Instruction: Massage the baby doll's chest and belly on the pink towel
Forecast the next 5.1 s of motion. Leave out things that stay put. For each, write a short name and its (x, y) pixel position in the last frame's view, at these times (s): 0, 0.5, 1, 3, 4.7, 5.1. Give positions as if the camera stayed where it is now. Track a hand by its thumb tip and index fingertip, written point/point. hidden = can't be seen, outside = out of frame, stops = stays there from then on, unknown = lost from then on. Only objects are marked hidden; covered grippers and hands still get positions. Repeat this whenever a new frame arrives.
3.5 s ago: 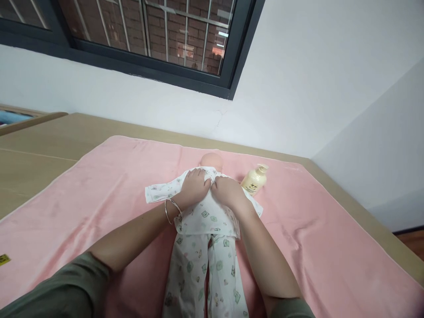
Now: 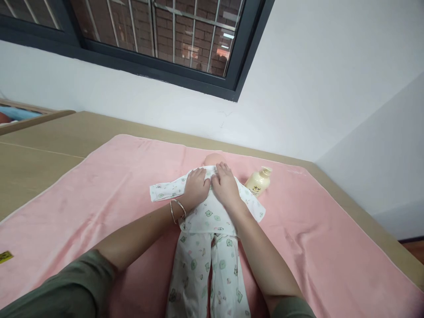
baby doll in white patterned pajamas: (209, 216) (210, 217) (224, 216) (224, 216) (224, 216) (211, 217)
left hand: (206, 178)/(208, 172) (206, 177)/(209, 171) (234, 175)/(240, 173) (233, 192)/(259, 181) unknown
right hand: (215, 175)/(216, 165) (211, 179)/(208, 171) (260, 164)/(255, 151) (217, 206)/(231, 156) (223, 198)/(242, 163) (212, 185)/(202, 175)

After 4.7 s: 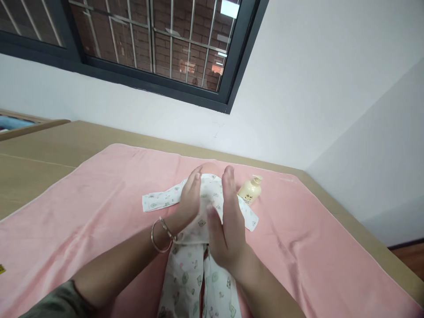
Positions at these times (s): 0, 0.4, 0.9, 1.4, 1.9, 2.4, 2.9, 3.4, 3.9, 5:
right hand: (211, 206)/(227, 172) (205, 193)/(195, 183) (201, 195)/(202, 182) (201, 195)/(205, 182) (209, 188)/(213, 182) (213, 187)/(214, 183) (216, 186)/(215, 184) (213, 188)/(213, 185) (208, 191)/(211, 189) (214, 187)/(213, 189)

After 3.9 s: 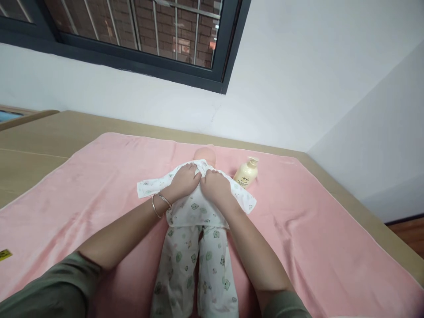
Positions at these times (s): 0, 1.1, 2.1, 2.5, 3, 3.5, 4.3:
right hand: (203, 175)/(207, 174) (209, 171)/(209, 174) (205, 169)/(210, 173) (206, 172)/(207, 176) (206, 170)/(207, 165) (207, 170)/(207, 169) (204, 175)/(206, 175)

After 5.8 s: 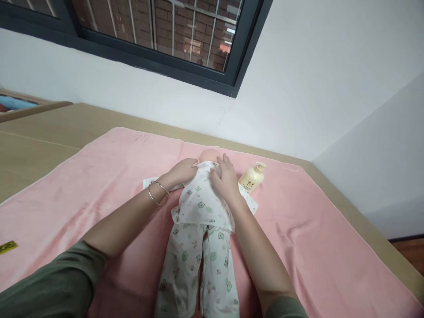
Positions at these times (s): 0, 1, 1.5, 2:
left hand: (197, 166)/(199, 166) (196, 160)/(198, 153) (228, 168)/(234, 164) (243, 146)/(245, 151)
right hand: (211, 168)/(216, 157) (207, 175)/(202, 166) unknown

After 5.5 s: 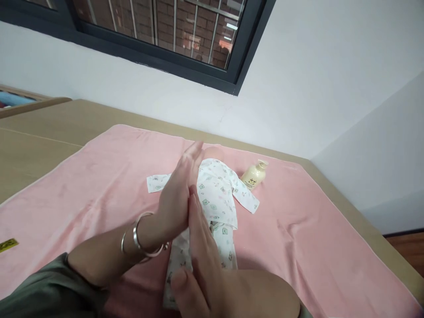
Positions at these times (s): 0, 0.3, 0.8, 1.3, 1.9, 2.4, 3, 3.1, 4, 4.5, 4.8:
left hand: (187, 149)/(192, 136) (193, 145)/(201, 145) (201, 162)/(209, 163) (202, 163)/(208, 161) (207, 170)/(208, 164) (210, 177)/(209, 167) (210, 176)/(209, 168) (212, 181)/(212, 169) (210, 174)/(209, 166) (208, 170)/(208, 165) (211, 177)/(209, 168)
right hand: (150, 276)/(192, 200) (202, 183)/(195, 164) (208, 174)/(209, 164) (209, 174)/(216, 164) (216, 171)/(220, 166) (218, 170)/(220, 168) (219, 169)/(216, 174) (220, 168)/(217, 172) (216, 170)/(216, 164) (212, 173)/(218, 165) (216, 170)/(216, 164)

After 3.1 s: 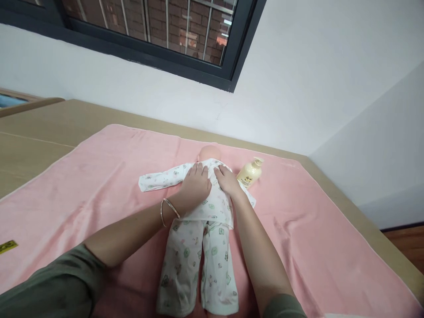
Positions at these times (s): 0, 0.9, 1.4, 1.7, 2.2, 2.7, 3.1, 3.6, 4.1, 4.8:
left hand: (207, 179)/(208, 167) (205, 172)/(205, 165) (204, 169)/(204, 163) (207, 175)/(205, 167) (206, 176)/(204, 169) (201, 166)/(204, 167) (203, 173)/(204, 170) (204, 165)/(204, 165) (204, 176)/(205, 166) (203, 173)/(204, 171)
right hand: (215, 167)/(213, 171) (211, 169)/(212, 163) (208, 172)/(213, 164) (211, 168)/(212, 163) (214, 169)/(213, 170) (212, 177)/(212, 178) (213, 170)/(216, 165) (214, 171)/(215, 170) (212, 168)/(217, 163) (212, 171)/(215, 165)

